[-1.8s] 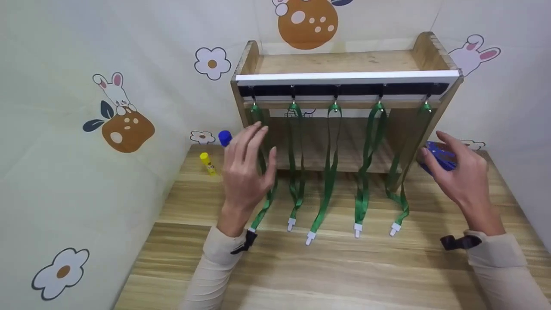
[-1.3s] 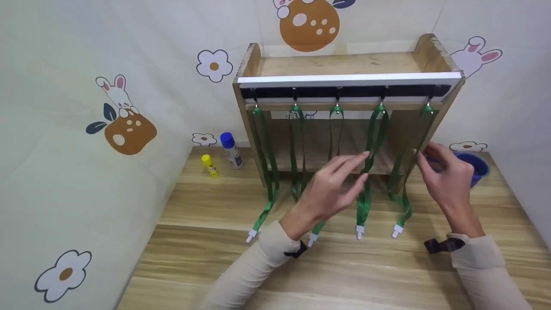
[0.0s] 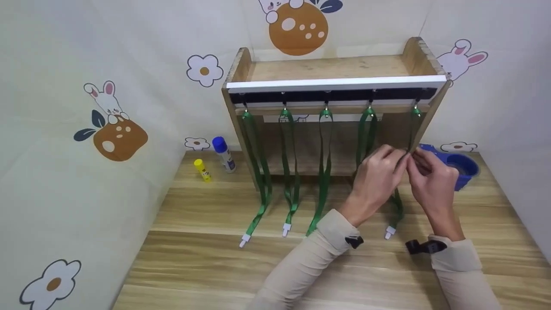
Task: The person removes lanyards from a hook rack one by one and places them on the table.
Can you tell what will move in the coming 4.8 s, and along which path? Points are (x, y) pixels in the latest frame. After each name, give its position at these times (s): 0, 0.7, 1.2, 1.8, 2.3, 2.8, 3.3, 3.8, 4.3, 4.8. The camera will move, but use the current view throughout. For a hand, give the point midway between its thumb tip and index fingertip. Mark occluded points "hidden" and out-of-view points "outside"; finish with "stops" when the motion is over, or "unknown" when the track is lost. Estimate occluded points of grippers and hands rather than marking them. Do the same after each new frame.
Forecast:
green lanyard with white clip: (406, 155) (401, 161) (352, 167) (254, 171) (222, 169) (226, 174) (226, 173) (233, 186) stops
left hand: (404, 158) (396, 151) (343, 140) (232, 137) (201, 139) (198, 147) (209, 151) (227, 174) (232, 185) (225, 184)

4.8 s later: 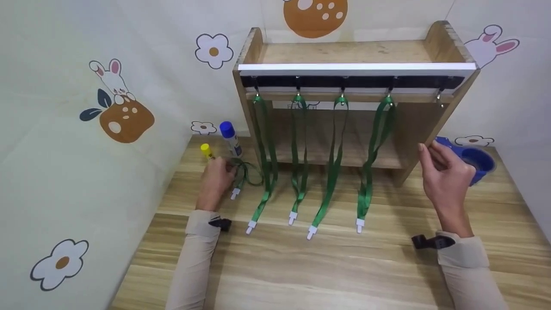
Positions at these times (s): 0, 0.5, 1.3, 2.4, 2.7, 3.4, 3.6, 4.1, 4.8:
green lanyard with white clip: (368, 163) (368, 163) (368, 163) (375, 163) (376, 163) (387, 177) (383, 176) (359, 169) (248, 154)
left hand: (231, 170) (223, 130) (356, 151) (385, 142) (383, 141) (399, 160) (391, 162) (354, 141) (222, 117)

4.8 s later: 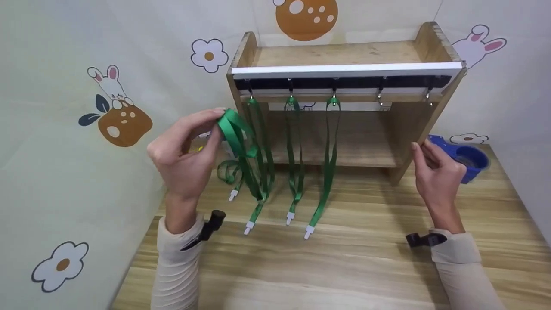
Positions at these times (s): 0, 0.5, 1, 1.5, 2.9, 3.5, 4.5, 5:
green lanyard with white clip: (243, 155) (221, 161) (218, 182) (209, 203) (222, 228) (235, 217) (221, 207) (221, 207)
left hand: (215, 119) (195, 134) (196, 153) (194, 171) (227, 207) (231, 215) (291, 177) (329, 154)

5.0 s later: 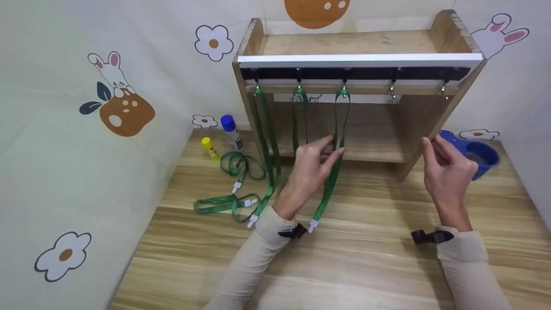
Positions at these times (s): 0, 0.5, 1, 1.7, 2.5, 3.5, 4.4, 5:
green lanyard with white clip: (337, 162) (335, 162) (362, 143) (359, 191) (355, 202) (378, 204) (374, 199) (374, 199)
green lanyard with white clip: (300, 133) (300, 133) (300, 133) (300, 133) (300, 133) (300, 133) (300, 133) (309, 149)
left hand: (336, 148) (340, 147) (377, 141) (360, 184) (352, 189) (371, 189) (294, 130) (303, 138)

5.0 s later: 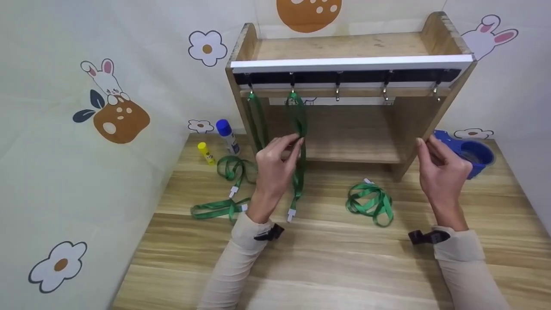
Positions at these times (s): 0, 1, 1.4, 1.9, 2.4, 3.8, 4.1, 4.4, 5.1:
green lanyard with white clip: (300, 155) (334, 161) (333, 167) (320, 194) (320, 185) (331, 191) (325, 190) stops
left hand: (299, 141) (329, 126) (330, 145) (322, 183) (316, 179) (325, 177) (318, 164) (310, 172) (323, 210)

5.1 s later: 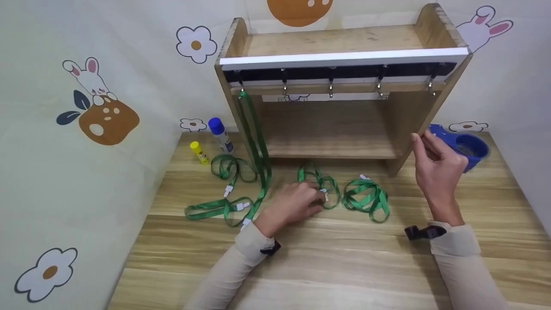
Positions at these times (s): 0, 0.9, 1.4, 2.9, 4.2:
green lanyard with white clip: (262, 160) (262, 160) (260, 157) (277, 213) (278, 213)
left hand: (319, 207) (247, 140) (257, 150) (282, 206) (282, 201)

